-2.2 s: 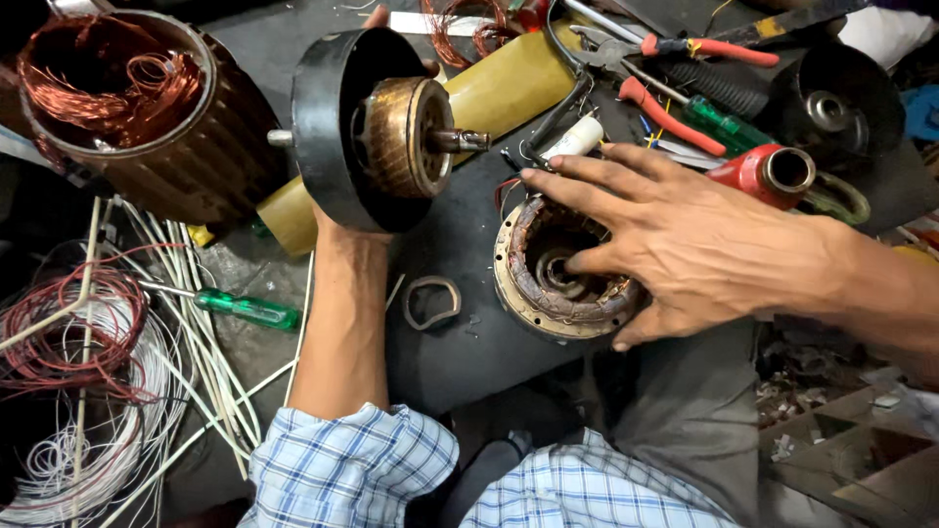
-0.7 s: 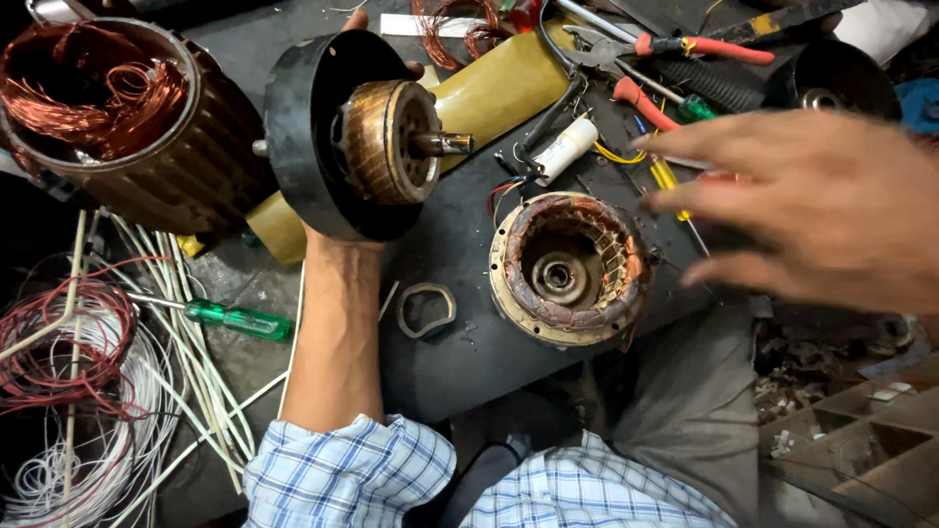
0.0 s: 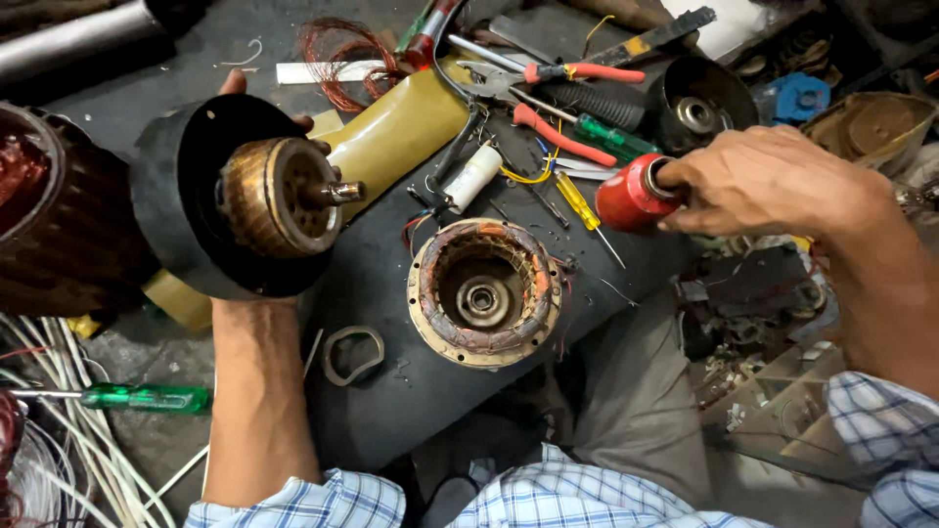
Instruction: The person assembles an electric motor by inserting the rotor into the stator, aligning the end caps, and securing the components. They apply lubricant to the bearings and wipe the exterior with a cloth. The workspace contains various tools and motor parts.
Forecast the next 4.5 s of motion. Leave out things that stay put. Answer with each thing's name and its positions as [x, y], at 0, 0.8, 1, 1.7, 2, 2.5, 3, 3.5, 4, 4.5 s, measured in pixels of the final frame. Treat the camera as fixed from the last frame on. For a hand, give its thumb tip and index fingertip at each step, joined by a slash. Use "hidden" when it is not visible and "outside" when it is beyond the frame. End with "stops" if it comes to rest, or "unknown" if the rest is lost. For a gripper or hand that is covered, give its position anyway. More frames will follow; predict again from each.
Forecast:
rotor with black end cap: [242, 197] [251, 189] [250, 207] [245, 193] [282, 191] [292, 170] [284, 155] [323, 149] [324, 158] [319, 157]
left hand: [233, 147]/[236, 86] [205, 150]/[229, 82] [212, 153]/[227, 86] [171, 177]/[223, 110] [177, 165]/[247, 110] [209, 204]/[314, 141] [220, 192]/[245, 101] [258, 178]/[239, 101] [252, 188]/[238, 90] [252, 180]/[241, 93]
right hand: [676, 232]/[689, 198] [634, 247]/[580, 209] [556, 307]/[504, 275] [524, 303]/[485, 273] [339, 277]/[292, 123] [319, 225]/[288, 72] [315, 206]/[291, 56] [363, 210]/[328, 86] [388, 220]/[333, 126] [379, 220]/[327, 103]

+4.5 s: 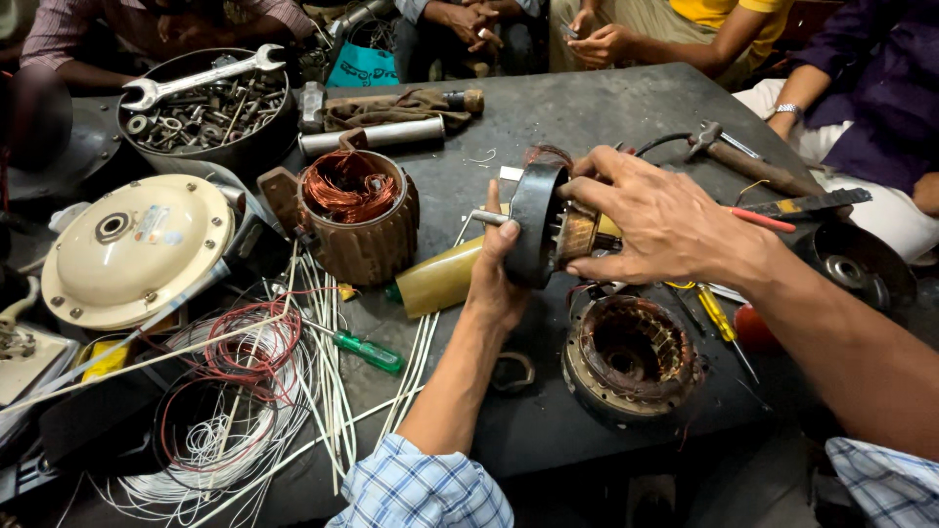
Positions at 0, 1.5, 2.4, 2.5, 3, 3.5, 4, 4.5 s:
rotor with black end cap: [546, 226] [526, 224] [542, 225] [540, 225] [531, 226] stops
left hand: [510, 229]/[494, 181] [488, 231]/[489, 188] [494, 215]/[527, 193] [493, 217]/[523, 185] [491, 212]/[521, 189] stops
right hand: [579, 272]/[569, 195] [788, 355]/[799, 323] [678, 202]/[637, 173] [630, 200]/[582, 179] [580, 211]/[548, 182] [552, 236]/[545, 200] [570, 249]/[549, 212] [559, 243]/[540, 197]

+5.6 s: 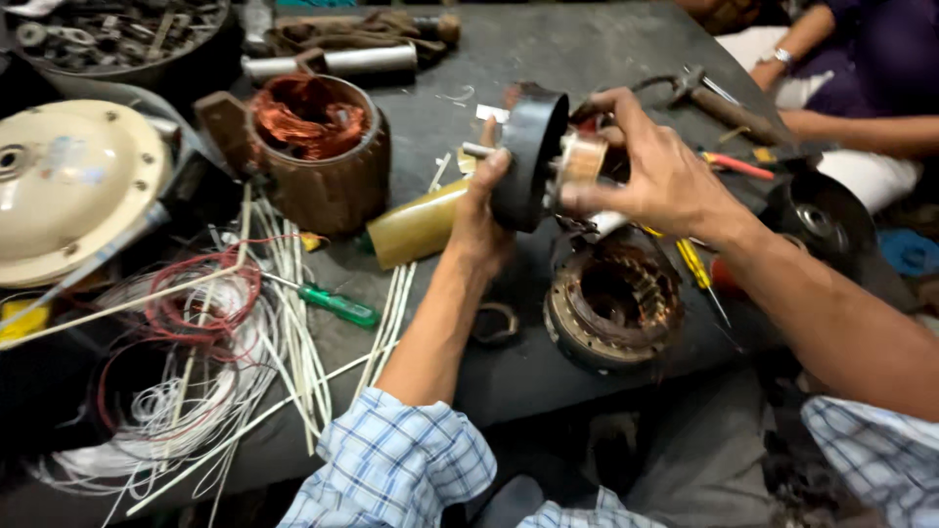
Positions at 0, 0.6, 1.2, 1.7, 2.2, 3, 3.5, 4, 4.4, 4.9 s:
rotor with black end cap: [543, 161] [547, 164] [547, 166] [547, 183] [613, 230] [652, 260] [673, 275] [661, 279] [655, 275] [644, 306]
round stator housing with windings: [612, 304] [612, 304] [612, 304] [612, 304] [612, 304] [612, 304] [612, 304] [612, 304] [612, 304] [596, 325]
left hand: [499, 160]/[494, 116] [498, 171]/[515, 122] [507, 162]/[506, 115] [531, 195]/[497, 100] [625, 271]/[576, 113] [664, 307]/[639, 150] [689, 320]/[661, 164] [669, 310]/[626, 163] [681, 312]/[630, 167] [657, 373]/[539, 273]
right hand: [571, 203]/[595, 111] [564, 180]/[584, 116] [563, 226]/[596, 116] [637, 224]/[683, 136] [735, 276]/[782, 211] [730, 302]/[763, 250] [721, 261]/[755, 206] [648, 260]/[687, 168] [651, 253]/[671, 173] [677, 262]/[676, 179]

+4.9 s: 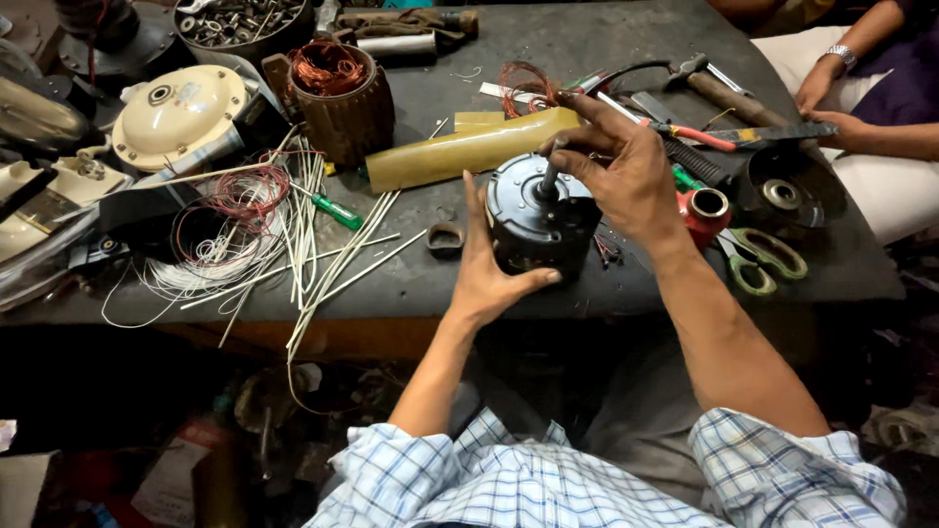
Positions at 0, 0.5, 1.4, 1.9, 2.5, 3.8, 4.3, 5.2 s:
right hand: [553, 160]/[566, 97] [545, 152]/[533, 147] [537, 156]/[535, 154] [540, 160]/[536, 159] [551, 161]/[544, 157] [552, 140]/[547, 101] [556, 162]/[539, 132] [563, 139]/[563, 105]

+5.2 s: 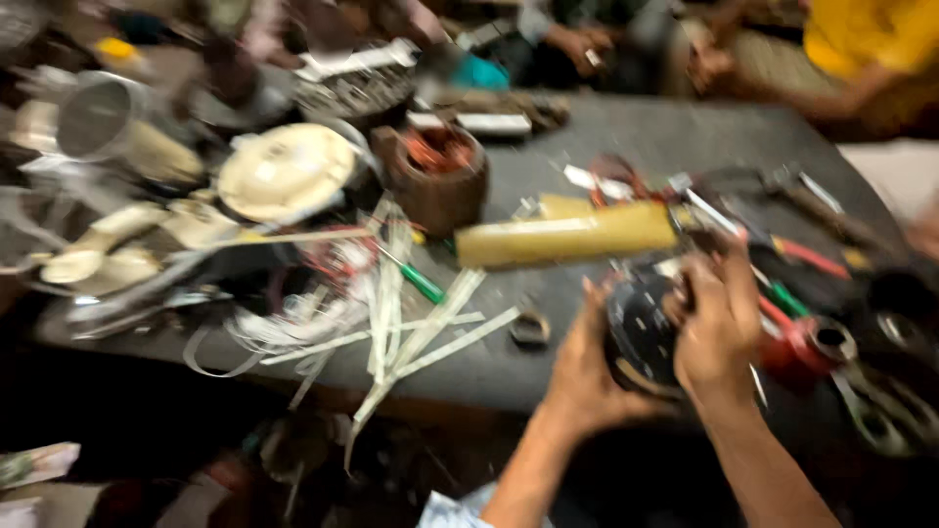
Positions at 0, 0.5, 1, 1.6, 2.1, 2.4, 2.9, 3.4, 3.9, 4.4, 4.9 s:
rotor with black end cap: [653, 326] [653, 338] [656, 338] [662, 339] [660, 340] [660, 338] [658, 341] [658, 348] [652, 341] [659, 347] [677, 346]
left hand: [677, 409]/[581, 285] [662, 423]/[570, 306] [669, 414]/[577, 285] [679, 415]/[581, 292] [677, 417]/[578, 289] [677, 418]/[579, 289] [681, 423]/[582, 288] [610, 328]/[600, 282] [618, 340]/[593, 281] [625, 343]/[594, 280] [631, 341]/[596, 279]
right hand: [700, 267]/[703, 233] [703, 283]/[699, 259] [681, 291]/[671, 275] [692, 295]/[673, 275] [696, 296]/[682, 283] [694, 299]/[676, 298] [692, 310]/[673, 318] [675, 306]/[633, 305] [688, 287]/[698, 243] [669, 283]/[629, 275] [690, 282]/[634, 301]

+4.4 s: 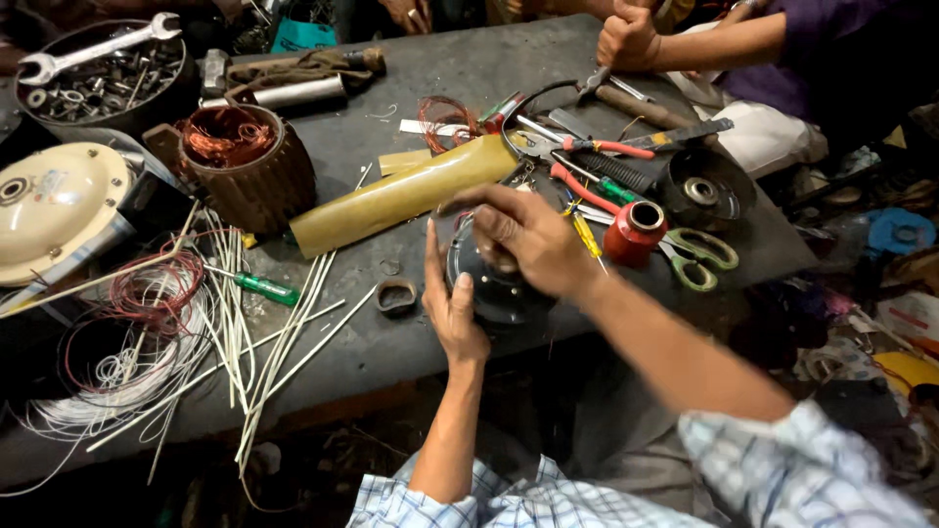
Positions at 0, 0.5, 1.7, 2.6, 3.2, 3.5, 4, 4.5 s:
rotor with black end cap: [499, 268] [512, 263] [506, 250] [496, 269] [513, 279] [515, 276] [527, 317] [554, 367]
round stator housing with windings: [496, 293] [506, 288] [505, 283] [495, 300] [508, 299] [513, 293] [524, 309] [541, 322]
left hand: [467, 275]/[430, 220] [472, 271]/[432, 219] [479, 258]/[437, 207] [471, 269]/[429, 216] [471, 287]/[426, 231] [477, 292]/[424, 228] [510, 347]/[428, 261] [549, 425]/[444, 293]
right hand: [482, 205]/[450, 206] [496, 198]/[457, 232] [520, 192]/[495, 193] [523, 191]/[488, 213] [592, 252]/[570, 200] [581, 282]/[583, 242] [562, 335]/[584, 263] [577, 392]/[586, 279]

